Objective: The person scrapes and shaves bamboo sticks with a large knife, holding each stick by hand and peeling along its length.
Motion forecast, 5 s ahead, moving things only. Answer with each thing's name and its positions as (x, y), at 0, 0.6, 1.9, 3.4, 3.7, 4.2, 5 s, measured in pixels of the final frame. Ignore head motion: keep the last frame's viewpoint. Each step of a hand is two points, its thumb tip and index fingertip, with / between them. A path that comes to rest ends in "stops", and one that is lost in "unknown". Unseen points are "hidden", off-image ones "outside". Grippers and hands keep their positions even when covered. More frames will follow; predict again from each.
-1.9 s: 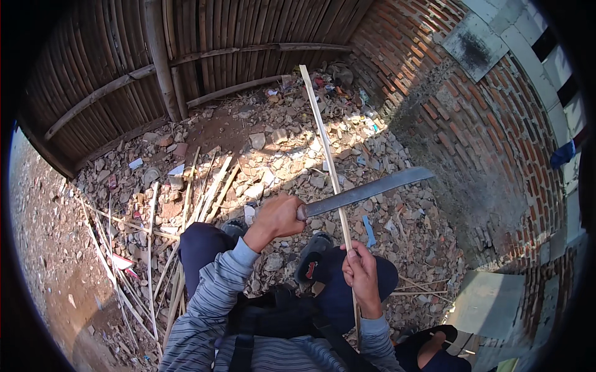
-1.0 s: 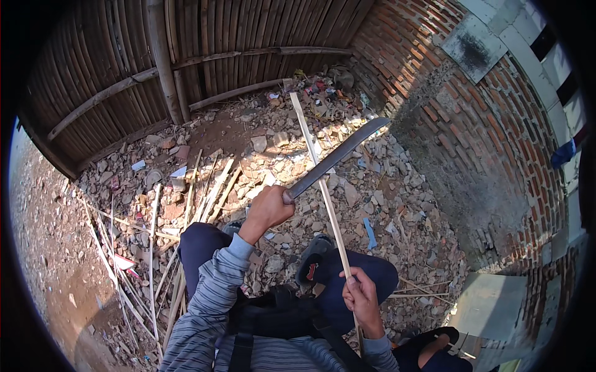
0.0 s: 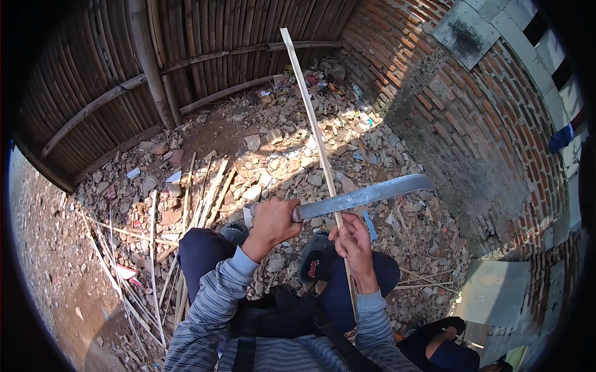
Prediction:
large machete knife: (348, 200) (352, 202) (353, 203) (350, 202) (349, 198) (334, 165) (340, 170)
long thin bamboo strip: (325, 165) (328, 169) (324, 176) (328, 184) (326, 185) (326, 191) (325, 200)
left hand: (294, 220)/(295, 212) (297, 222)/(300, 212) (295, 224)/(298, 213) (295, 219)/(298, 210) (296, 222)/(299, 212) (286, 208)/(289, 197) (287, 209)/(289, 199)
right hand: (342, 227)/(335, 216) (344, 228)/(341, 221) (343, 239)/(340, 231) stops

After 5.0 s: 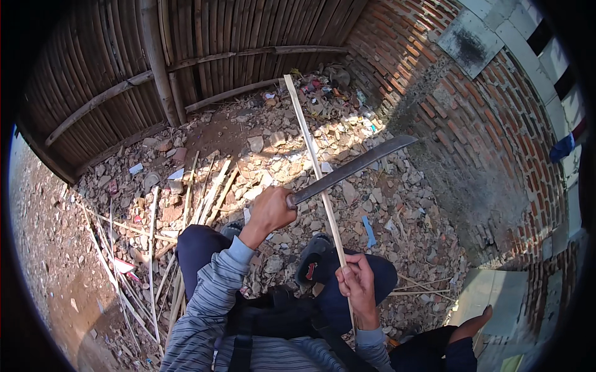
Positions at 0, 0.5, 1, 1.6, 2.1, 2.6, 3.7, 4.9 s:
large machete knife: (342, 173) (348, 202) (348, 205) (350, 209) (354, 208) (348, 186) (352, 198) (338, 174)
long thin bamboo strip: (326, 202) (329, 192) (328, 188) (325, 180) (328, 175) (328, 186) (330, 187) (328, 202)
left hand: (288, 209)/(291, 200) (292, 221)/(296, 211) (294, 222)/(297, 215) (295, 224)/(298, 216) (299, 226)/(303, 216) (296, 212)/(297, 203) (297, 219)/(301, 210) (288, 205)/(289, 196)
right hand: (345, 266)/(343, 258) (347, 258)/(344, 251) (342, 236)/(333, 228) (335, 226)/(327, 218) (334, 232)/(338, 216) (332, 246)/(337, 227) (338, 245)/(341, 226) (342, 269)/(345, 248)

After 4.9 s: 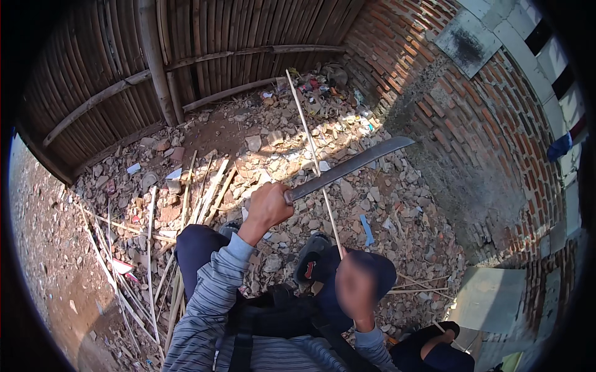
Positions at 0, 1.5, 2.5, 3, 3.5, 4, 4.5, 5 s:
large machete knife: (337, 172) (336, 179) (331, 182) (312, 156) (297, 145) (291, 153) (280, 146) (299, 151)
long thin bamboo strip: (327, 201) (329, 199) (325, 208) (315, 210) (312, 222) (310, 233) (307, 232) (317, 217)
left hand: (287, 203)/(288, 195) (279, 183)/(281, 180) (278, 188)/(279, 183) (265, 173)/(264, 169) (258, 166)/(253, 163) (253, 166)/(247, 164) (244, 162)/(239, 159) (256, 167)/(253, 164)
right hand: (342, 268)/(345, 246) (337, 262)/(340, 241) (333, 263)/(335, 243) (327, 266)/(327, 246) (330, 281)/(328, 261) (333, 299)/(331, 279) (332, 299)/(332, 279) (330, 269)/(330, 251)

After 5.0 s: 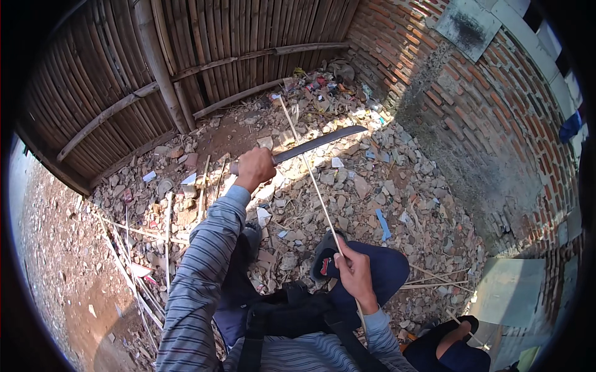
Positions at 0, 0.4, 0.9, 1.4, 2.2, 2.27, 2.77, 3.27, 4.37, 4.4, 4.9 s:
large machete knife: (306, 147) (296, 142) (281, 144) (284, 138) (324, 137) (329, 139) (352, 161) (358, 185) (359, 188) (359, 188) (363, 193)
long thin bamboo strip: (325, 210) (323, 221) (318, 239) (321, 229) (390, 178) (399, 177) (369, 192) (345, 163) (341, 157) (342, 158) (355, 167)
left hand: (265, 165)/(262, 162) (262, 162)/(257, 160) (249, 161)/(243, 158) (251, 162)/(246, 159) (286, 170)/(281, 170) (288, 171)/(282, 170) (299, 180)/(294, 177) (300, 189)/(300, 183) (298, 190)/(299, 181) (298, 190)/(299, 181) (302, 191)/(306, 184)
right hand: (340, 262)/(339, 244) (345, 285)/(344, 267) (349, 309)/(347, 291) (348, 291)/(347, 272) (381, 246)/(387, 224) (386, 244)/(391, 223) (379, 234)/(371, 215) (354, 237)/(345, 215) (351, 228)/(350, 206) (351, 227)/(349, 205) (359, 206)/(355, 199)

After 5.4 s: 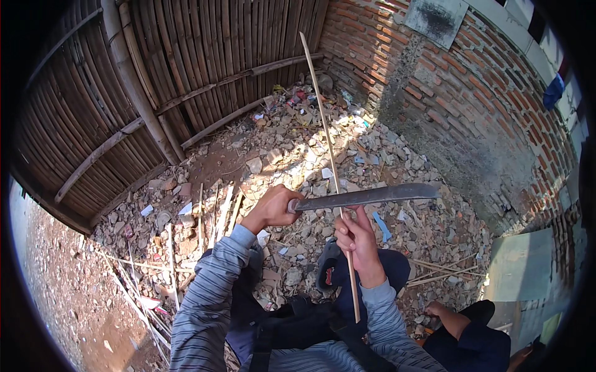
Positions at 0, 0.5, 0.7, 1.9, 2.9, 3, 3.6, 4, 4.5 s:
large machete knife: (352, 198) (354, 193) (352, 191) (356, 199) (346, 184) (347, 188) (338, 174) (344, 187) (346, 186)
long thin bamboo strip: (334, 170) (343, 180) (347, 176) (334, 185) (335, 176) (352, 197) (325, 183) (327, 180) (330, 180)
left hand: (296, 213)/(299, 208) (301, 211)/(296, 210) (301, 210)/(296, 210) (301, 214)/(304, 210) (295, 208)/(292, 206) (297, 211)/(295, 208) (295, 205)/(288, 205) (296, 211)/(293, 209) (296, 204)/(295, 201)

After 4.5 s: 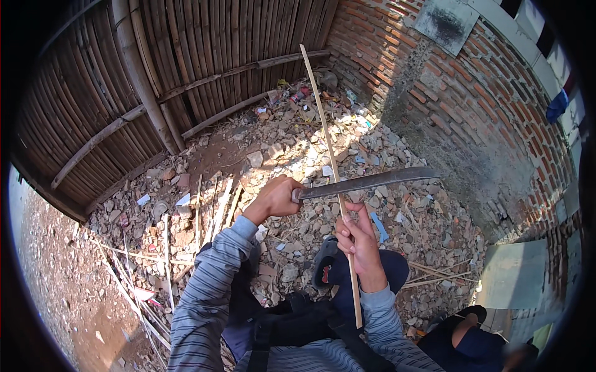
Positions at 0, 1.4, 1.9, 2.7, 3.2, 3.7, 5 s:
large machete knife: (350, 185) (349, 185) (344, 182) (343, 194) (347, 199) (353, 203) (351, 198)
right hand: (347, 215)/(345, 205) (349, 226)/(346, 215) (348, 220)/(345, 210) (335, 224)/(336, 215) (339, 220)/(339, 210) (341, 226)/(343, 214) (337, 224)/(338, 213)

